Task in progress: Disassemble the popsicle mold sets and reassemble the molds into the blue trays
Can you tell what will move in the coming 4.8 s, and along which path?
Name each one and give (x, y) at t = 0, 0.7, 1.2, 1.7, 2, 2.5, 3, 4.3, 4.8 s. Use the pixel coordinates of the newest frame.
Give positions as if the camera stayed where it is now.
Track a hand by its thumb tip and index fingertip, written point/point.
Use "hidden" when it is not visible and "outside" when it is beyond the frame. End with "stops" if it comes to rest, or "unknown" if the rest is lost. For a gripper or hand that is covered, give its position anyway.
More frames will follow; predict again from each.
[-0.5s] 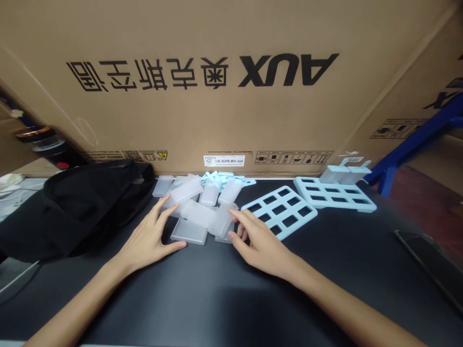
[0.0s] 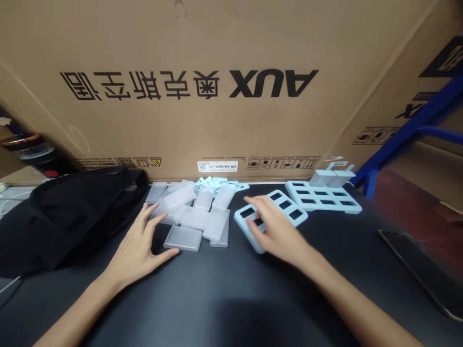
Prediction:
blue slotted mold lid: (345, 173) (349, 174) (350, 174) (351, 174) (349, 174) (350, 174) (347, 175) (349, 176) (362, 171)
blue popsicle stick: (350, 168) (354, 168) (356, 168) (357, 168) (357, 168) (357, 168) (356, 168) (357, 169) (373, 166)
left hand: (174, 245)/(166, 213) (330, 226)/(321, 201) (331, 230)/(323, 204) (330, 231)/(322, 205) (330, 231)/(323, 205) (330, 231)/(323, 205) (330, 230)/(324, 205) (352, 217)/(352, 207) (352, 216)/(352, 206)
right hand: (253, 217)/(246, 199) (330, 185)/(353, 169) (333, 176)/(351, 178) (334, 177)/(355, 178) (334, 178)/(356, 180) (334, 178)/(359, 170) (339, 176)/(351, 171) (339, 182)/(345, 184) (346, 183)/(350, 186)

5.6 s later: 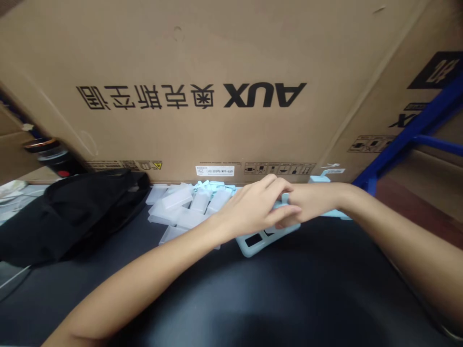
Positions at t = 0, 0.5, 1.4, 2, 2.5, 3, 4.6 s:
translucent popsicle mold: (311, 207) (241, 210) (165, 223) (149, 218) (117, 220) (139, 222) (139, 222)
blue slotted mold lid: (320, 194) (245, 198) (221, 190) (208, 189) hidden hidden hidden
blue popsicle stick: (284, 200) (210, 164) hidden hidden hidden hidden hidden
left hand: (293, 204)/(288, 194) (209, 157)/(204, 161) (170, 229)/(175, 223) (158, 223)/(161, 215) (119, 231)/(121, 227) (135, 233)/(130, 238) (316, 208)/(301, 196)
right hand: (278, 226)/(279, 222) (241, 217)/(245, 207) (209, 195)/(228, 200) (211, 194)/(211, 193) (222, 193)/(220, 191) (328, 177)/(338, 170) (302, 182)/(319, 180)

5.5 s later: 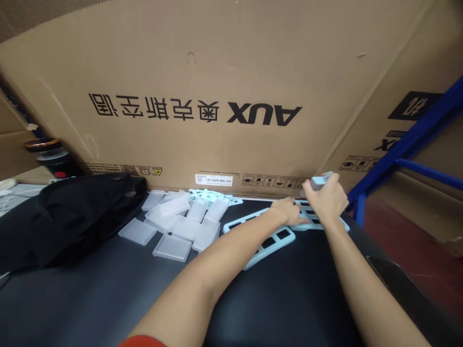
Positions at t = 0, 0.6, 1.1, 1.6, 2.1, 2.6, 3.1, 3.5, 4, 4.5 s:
translucent popsicle mold: (317, 186) (258, 236) (260, 237) (258, 239) (259, 236) (258, 237) (261, 235) (198, 215) (185, 221) (185, 221)
blue slotted mold lid: (320, 179) (254, 231) (256, 232) (254, 232) (205, 183) (204, 192) hidden hidden hidden hidden
blue popsicle stick: (327, 174) (249, 224) (204, 188) hidden hidden hidden hidden hidden hidden hidden
left hand: (311, 221)/(300, 208) (252, 224)/(251, 228) (200, 183)/(202, 177) (270, 248)/(256, 230) (205, 189)/(201, 181) (198, 187)/(199, 184) (155, 208)/(161, 201) (148, 272)/(153, 263) (140, 266)/(143, 251) (136, 259)/(132, 242)
right hand: (308, 181)/(324, 177) (254, 239)/(253, 222) (254, 237)/(255, 222) (250, 242)/(254, 223) (247, 239)/(255, 221) (247, 241)/(253, 224) (259, 225)/(257, 218) (205, 199)/(205, 208) (217, 206)/(218, 202) (262, 236)/(263, 229)

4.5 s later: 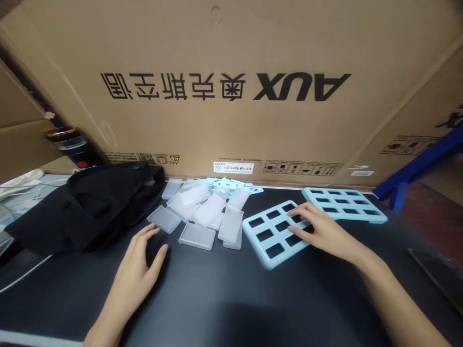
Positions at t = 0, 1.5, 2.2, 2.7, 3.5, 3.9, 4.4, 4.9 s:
translucent popsicle mold: (231, 226) outside (250, 296) (242, 279) (245, 275) (257, 286) (227, 277) outside
blue nine-slot tray: (281, 231) (297, 237) stops
blue slotted mold lid: (255, 189) (261, 193) (275, 193) (250, 276) (250, 271) (246, 275) (241, 278) (266, 280)
left hand: (165, 247)/(158, 230) outside/(257, 336) outside/(277, 303) (235, 284)/(264, 276) (244, 268)/(261, 263) (258, 299)/(263, 268) (212, 276)/(225, 265) outside/(280, 326)
right hand: (292, 227)/(291, 220) (272, 201)/(265, 193) (277, 196)/(272, 192) (248, 279)/(234, 271) (251, 264)/(242, 265) (265, 246)/(258, 244) (263, 242)/(265, 248) (273, 285)/(268, 283)

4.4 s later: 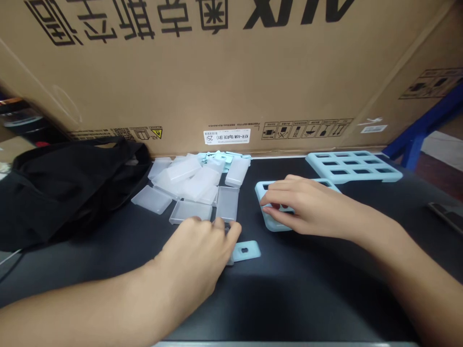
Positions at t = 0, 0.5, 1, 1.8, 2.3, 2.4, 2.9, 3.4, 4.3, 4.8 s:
translucent popsicle mold: (229, 253) (278, 329) (247, 248) (244, 263) (251, 290) (256, 294) (259, 284) (249, 249) (234, 242) (257, 228)
blue slotted mold lid: (245, 251) (274, 249) (290, 201) (255, 264) (264, 289) (268, 294) (269, 282) (259, 250) (244, 236) (279, 212)
blue popsicle stick: hidden hidden hidden hidden hidden hidden (207, 154) (234, 136) (248, 225) (292, 200)
left hand: (210, 252)/(225, 239) (296, 337)/(298, 298) (271, 323)/(246, 220) (284, 321)/(270, 239) (275, 326)/(281, 274) (279, 332)/(284, 277) (284, 326)/(284, 262) (275, 286)/(273, 244) (243, 268)/(261, 243) (268, 255)/(269, 214)
right hand: (268, 208)/(271, 214) (283, 254)/(277, 252) (287, 198)/(287, 179) (257, 264)/(261, 240) (231, 155)/(229, 159) (222, 151)/(219, 154) (218, 153)/(212, 154) (227, 152)/(218, 121) (256, 244)/(243, 233) (290, 225)/(284, 213)

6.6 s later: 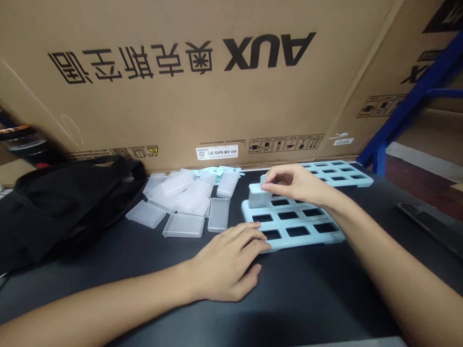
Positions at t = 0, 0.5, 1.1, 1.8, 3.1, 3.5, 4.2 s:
translucent popsicle mold: (259, 199) (264, 198) (262, 192) (266, 192) stops
translucent popsicle mold: (218, 214) (218, 214) (229, 218) (254, 274) (244, 282) (234, 242) (234, 248)
blue slotted mold lid: (260, 188) (266, 187) (265, 182) (269, 182) stops
blue popsicle stick: (263, 179) (267, 178) (266, 175) (271, 174) stops
blue slotted mold lid: hidden hidden hidden hidden (246, 137) (255, 204) (236, 240)
left hand: (258, 269)/(271, 250) (247, 241)/(251, 228) (239, 240)/(230, 231) (268, 294)/(253, 283) (247, 299)/(262, 277) (254, 281)/(249, 223) (238, 255)/(248, 243)
right hand: (262, 190)/(270, 189) (263, 209)/(261, 198) (267, 203)/(271, 200) (295, 191)/(284, 188) (255, 139)/(255, 142) (270, 206)/(261, 208) (257, 243)/(241, 233)

